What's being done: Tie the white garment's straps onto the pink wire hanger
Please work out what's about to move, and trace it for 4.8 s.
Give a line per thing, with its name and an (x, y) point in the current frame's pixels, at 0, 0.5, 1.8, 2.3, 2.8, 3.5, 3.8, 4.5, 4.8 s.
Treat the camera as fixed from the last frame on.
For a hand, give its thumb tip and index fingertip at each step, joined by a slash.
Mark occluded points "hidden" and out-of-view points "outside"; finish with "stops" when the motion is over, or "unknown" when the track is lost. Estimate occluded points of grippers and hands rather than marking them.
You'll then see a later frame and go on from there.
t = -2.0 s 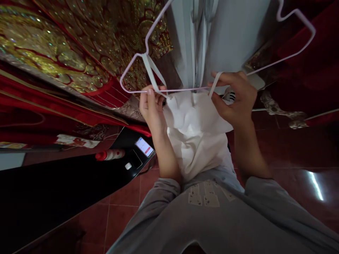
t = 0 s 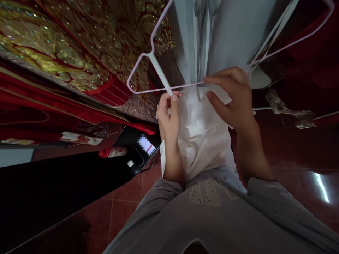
pink wire hanger: (207, 82) (206, 84) (198, 83) (203, 84) (205, 83) (199, 87) (193, 88) (206, 87) (205, 87)
white strappy garment: (198, 133) (194, 129) (198, 129) (201, 124) (202, 128) (192, 134) (191, 131) (196, 134) (196, 133)
left hand: (174, 94)/(179, 96) (94, 84)/(101, 67) (154, 83)/(166, 90) (159, 84)/(169, 90) (159, 82)/(170, 92) (127, 94)/(113, 86) (125, 88)/(92, 67) (137, 54)/(145, 60) (122, 69)/(124, 70)
right hand: (208, 94)/(203, 82) (206, 94)/(202, 83) (261, 57)/(251, 61) unknown

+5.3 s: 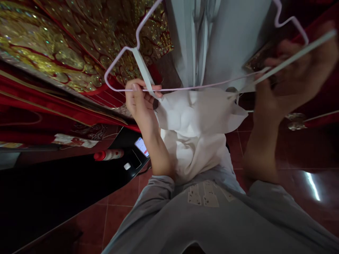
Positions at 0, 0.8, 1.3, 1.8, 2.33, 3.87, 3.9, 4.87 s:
left hand: (130, 81)/(141, 89) (136, 79)/(149, 91) (159, 93)/(168, 101) (83, 79)/(103, 59) (149, 89)/(156, 82) (157, 85)/(166, 90) (157, 86)/(166, 90) (147, 70)/(133, 59)
right hand: (252, 81)/(316, 30) (270, 69)/(302, 34) (208, 95)/(200, 88) (207, 98)/(198, 87) (205, 96)/(196, 85) (270, 53)/(244, 65) (250, 56)/(232, 70) (228, 82)/(216, 79)

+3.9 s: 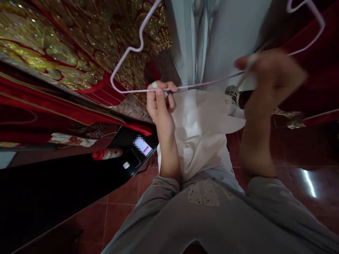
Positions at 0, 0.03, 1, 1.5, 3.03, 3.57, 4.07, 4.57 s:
pink wire hanger: (207, 83) (207, 83) (208, 84) (208, 84) (210, 81) (204, 85) (203, 85) (198, 87)
white strappy garment: (200, 131) (201, 131) (196, 134) (196, 133) (200, 129) (196, 133) (192, 131) (196, 133)
left hand: (155, 83)/(165, 88) (156, 84)/(166, 88) (145, 67)/(130, 55) (123, 71)/(121, 64) (152, 81)/(158, 85) (159, 96)/(165, 95) (98, 100)/(107, 86) (152, 87)/(160, 92)
right hand: (273, 50)/(246, 62) (252, 54)/(233, 68) (229, 80)/(217, 77) (224, 81)/(209, 88) (261, 53)/(257, 44) (211, 94)/(203, 85) (210, 97)/(202, 86) (227, 96)/(227, 83)

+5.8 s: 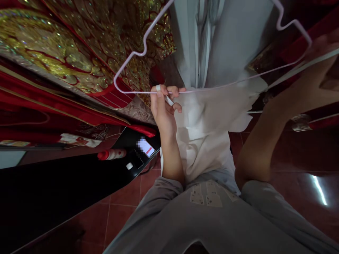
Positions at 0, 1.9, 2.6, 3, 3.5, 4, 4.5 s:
pink wire hanger: (208, 87) (202, 88) (209, 86) (210, 86) (215, 85) (206, 88) (206, 87)
white strappy garment: (204, 128) (193, 135) (198, 132) (201, 130) (201, 133) (199, 136) (195, 133)
left hand: (159, 86)/(165, 95) (141, 82)/(113, 71) (153, 79)/(148, 81) (153, 81)/(147, 79) (160, 84)/(152, 84) (162, 94)/(171, 97) (86, 86)/(102, 64)

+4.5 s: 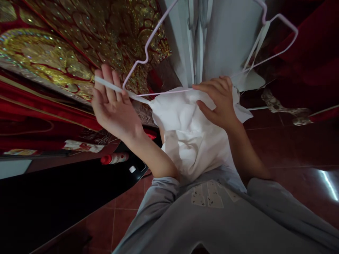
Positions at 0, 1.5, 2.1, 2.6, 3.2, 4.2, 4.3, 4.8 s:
left hand: (87, 93)/(100, 71) (150, 86)/(156, 91) (159, 87)/(163, 90) (125, 102)/(119, 95) (138, 77)/(128, 65) (145, 86)/(151, 90) stops
right hand: (198, 102)/(191, 89) (256, 48)/(266, 4) (214, 88)/(213, 75) (204, 96)/(202, 88) (204, 96)/(202, 90) (221, 89)/(224, 70) (260, 71)/(282, 46) (251, 48)/(257, 32)

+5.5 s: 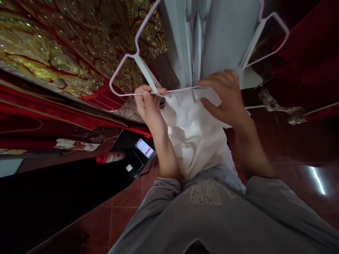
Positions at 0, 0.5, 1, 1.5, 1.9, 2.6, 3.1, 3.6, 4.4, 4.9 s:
white strappy garment: (195, 131) (192, 135) (189, 133) (195, 131) (196, 130) (199, 126) (198, 132) (190, 132) (191, 134) (193, 132)
left hand: (143, 86)/(150, 92) (151, 96)/(162, 96) (107, 96)/(117, 88) (154, 88)/(163, 96) (153, 89)/(162, 97) (154, 87)/(162, 96) (158, 90)/(164, 94) (123, 95)/(113, 90) (129, 71)/(131, 67) (138, 90)/(141, 90)
right hand: (206, 96)/(201, 86) (200, 100)/(196, 87) (197, 102)/(193, 88) (221, 95)/(220, 82) (233, 78)/(237, 82) (326, 19)/outside (208, 84)/(197, 90) (206, 91)/(193, 91) (209, 88)/(198, 91) (212, 87)/(199, 81)

